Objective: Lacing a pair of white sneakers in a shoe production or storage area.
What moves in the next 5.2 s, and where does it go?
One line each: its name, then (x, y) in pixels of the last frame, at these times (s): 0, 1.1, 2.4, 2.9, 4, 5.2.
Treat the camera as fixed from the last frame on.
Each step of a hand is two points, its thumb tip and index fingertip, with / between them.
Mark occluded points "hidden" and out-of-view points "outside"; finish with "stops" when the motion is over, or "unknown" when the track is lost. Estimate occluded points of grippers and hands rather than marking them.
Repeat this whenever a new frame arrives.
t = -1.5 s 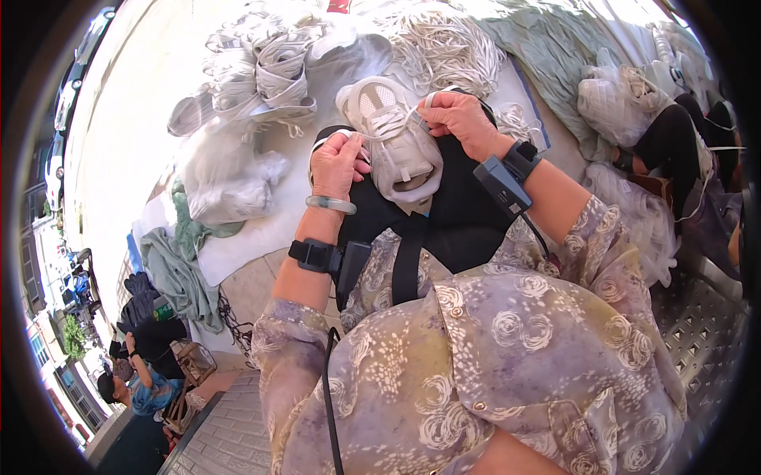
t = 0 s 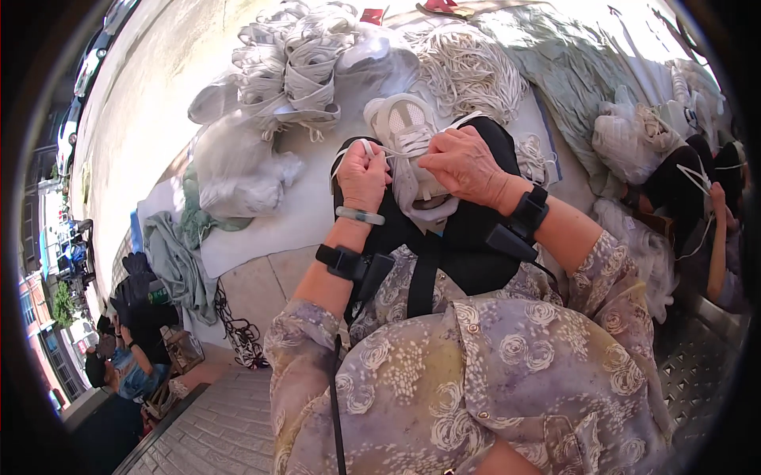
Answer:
white sneaker upper: (415, 154) (404, 159) (402, 140) (405, 139) (414, 157) (417, 153)
white shoelace: (411, 142) (396, 145) (396, 143) (401, 143) (415, 143) (420, 142)
left hand: (382, 153)/(381, 151) (394, 158)/(379, 154) (450, 158)/(448, 150) (456, 174)/(454, 173) (397, 176)/(397, 169) (410, 170)/(405, 156)
right hand: (433, 169)/(431, 168) (426, 165)/(416, 154) (498, 166)/(498, 167) (477, 176)/(480, 174) (440, 176)/(445, 168) (443, 174)/(448, 170)

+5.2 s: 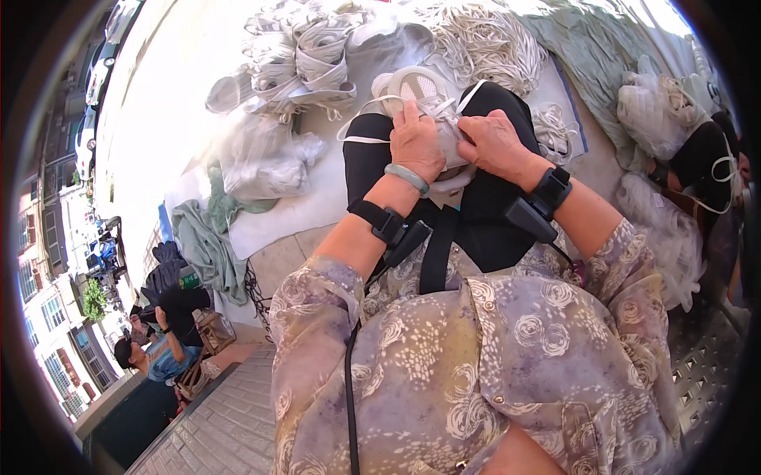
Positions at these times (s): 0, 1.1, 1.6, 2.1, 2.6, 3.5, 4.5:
white sneaker upper: (435, 121) (431, 131) (435, 131) (431, 131) (430, 132) (412, 130) (422, 105)
white shoelace: (438, 110) (436, 117) (442, 114) (430, 117) (430, 117) (412, 119) (442, 114)
left hand: (429, 138)/(423, 125) (415, 129)/(408, 117) (417, 120)/(425, 104) (364, 103)/(368, 95) (413, 135)/(409, 128) (392, 145)/(385, 148) (443, 126)/(435, 127)
right hand: (462, 142)/(468, 138) (588, 119)/(593, 119) (561, 145)/(558, 132) (482, 137)/(479, 132) (604, 149)/(604, 144) (459, 142)/(471, 137) (460, 132)/(449, 121)

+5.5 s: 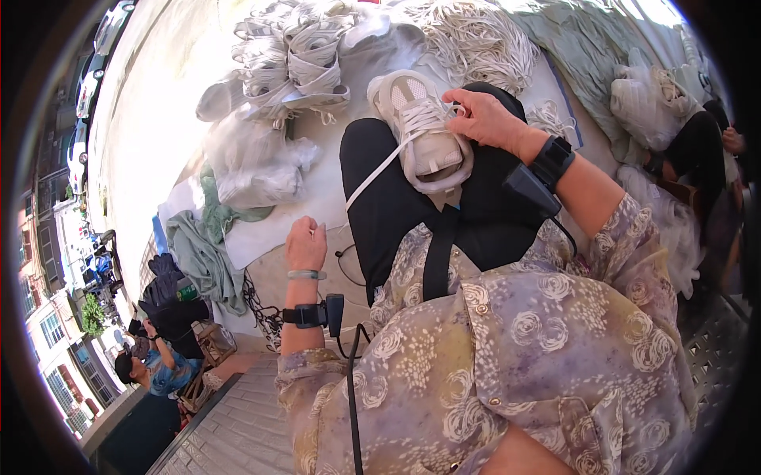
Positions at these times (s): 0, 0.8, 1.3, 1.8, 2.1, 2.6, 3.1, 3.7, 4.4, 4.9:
white sneaker upper: (422, 131) (423, 129) (425, 129) (422, 128) (423, 128) (416, 106) (436, 106) (441, 127) (443, 124) (429, 125)
white shoelace: (421, 120) (424, 119) (426, 117) (425, 117) (427, 117) (401, 183) (455, 119) (444, 55) (527, 102) (476, 127)
left hand: (320, 230)/(315, 226) (409, 168)/(401, 169) (388, 233)/(383, 241) (403, 228)/(398, 241) (406, 225)/(400, 240) (377, 233)/(377, 231) (352, 234)/(355, 239) (364, 166)/(366, 164) (410, 151)/(406, 137) (406, 162)/(402, 148)
right hand: (449, 126)/(449, 111) (445, 116)/(458, 120) (457, 113)/(454, 114) (452, 128)/(445, 121) (456, 130)/(447, 121) (390, 150)/(406, 151) (380, 174)/(391, 166) outside unknown

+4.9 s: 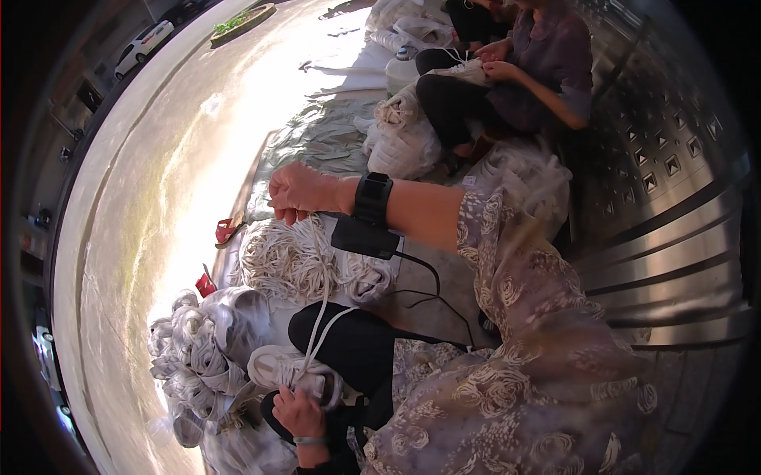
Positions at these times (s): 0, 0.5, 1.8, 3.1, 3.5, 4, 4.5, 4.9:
white shoelace: (304, 362) (287, 370) stops
left hand: (311, 399)/(300, 395) (307, 389)/(300, 383) (304, 389)/(301, 384) (303, 386)/(296, 380) stops
right hand: (272, 206)/(276, 207) (305, 363)/(303, 360) (303, 363)/(298, 362) (301, 366)/(296, 366) (300, 364)/(300, 364) (303, 366)/(299, 365) stops

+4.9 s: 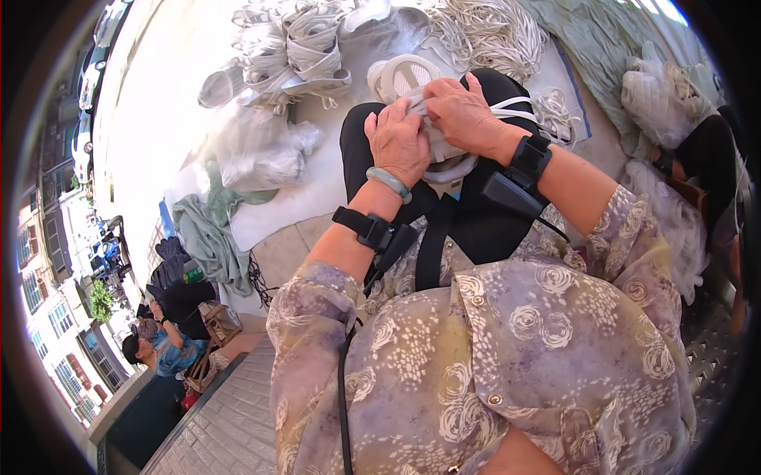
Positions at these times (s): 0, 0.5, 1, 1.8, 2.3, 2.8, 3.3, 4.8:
white shoelace: (417, 104) (425, 104) (432, 107) (435, 101) (419, 106) (417, 108) (431, 105) (426, 104)
left hand: (419, 135)/(419, 122) (425, 127)/(421, 116) (315, 169)/(308, 170) (427, 126)/(421, 107) (403, 97)/(403, 95) (387, 102)/(390, 96) (403, 129)/(399, 117) (308, 204)/(300, 194)
right hand: (442, 120)/(436, 120) (461, 129)/(458, 122) (477, 83)/(473, 75) (442, 77)/(437, 80) (441, 108)/(421, 102) (440, 108)/(428, 101) (489, 94)/(473, 91) (468, 121)/(468, 106)

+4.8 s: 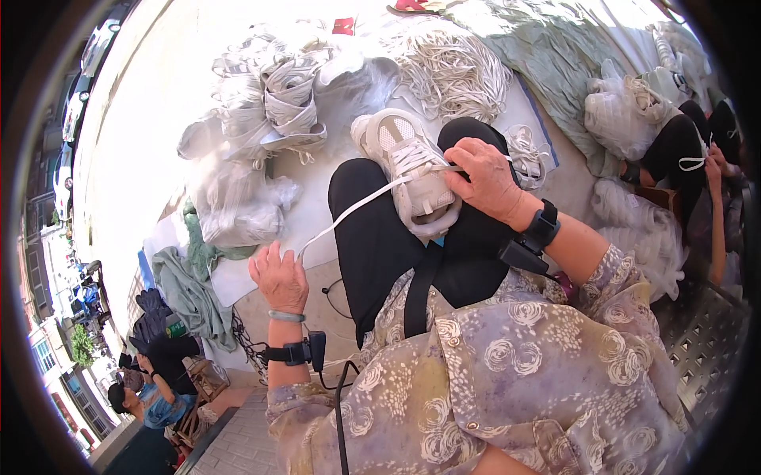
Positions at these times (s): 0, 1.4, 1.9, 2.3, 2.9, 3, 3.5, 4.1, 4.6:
left hand: (299, 260)/(291, 250) (383, 215)/(381, 201) (360, 223)/(357, 229) (259, 267)/(260, 266) (293, 262)/(298, 275) (343, 248)/(345, 258) (370, 169)/(374, 176) (372, 202)/(370, 194) (375, 192)/(366, 181)
right hand: (451, 175)/(450, 160) (437, 192)/(439, 187) (484, 163)/(485, 162) (591, 126)/(590, 118) (556, 159)/(560, 175) (505, 185)/(511, 200) (429, 156)/(426, 156) (431, 155)/(435, 156) (426, 163)/(439, 156)

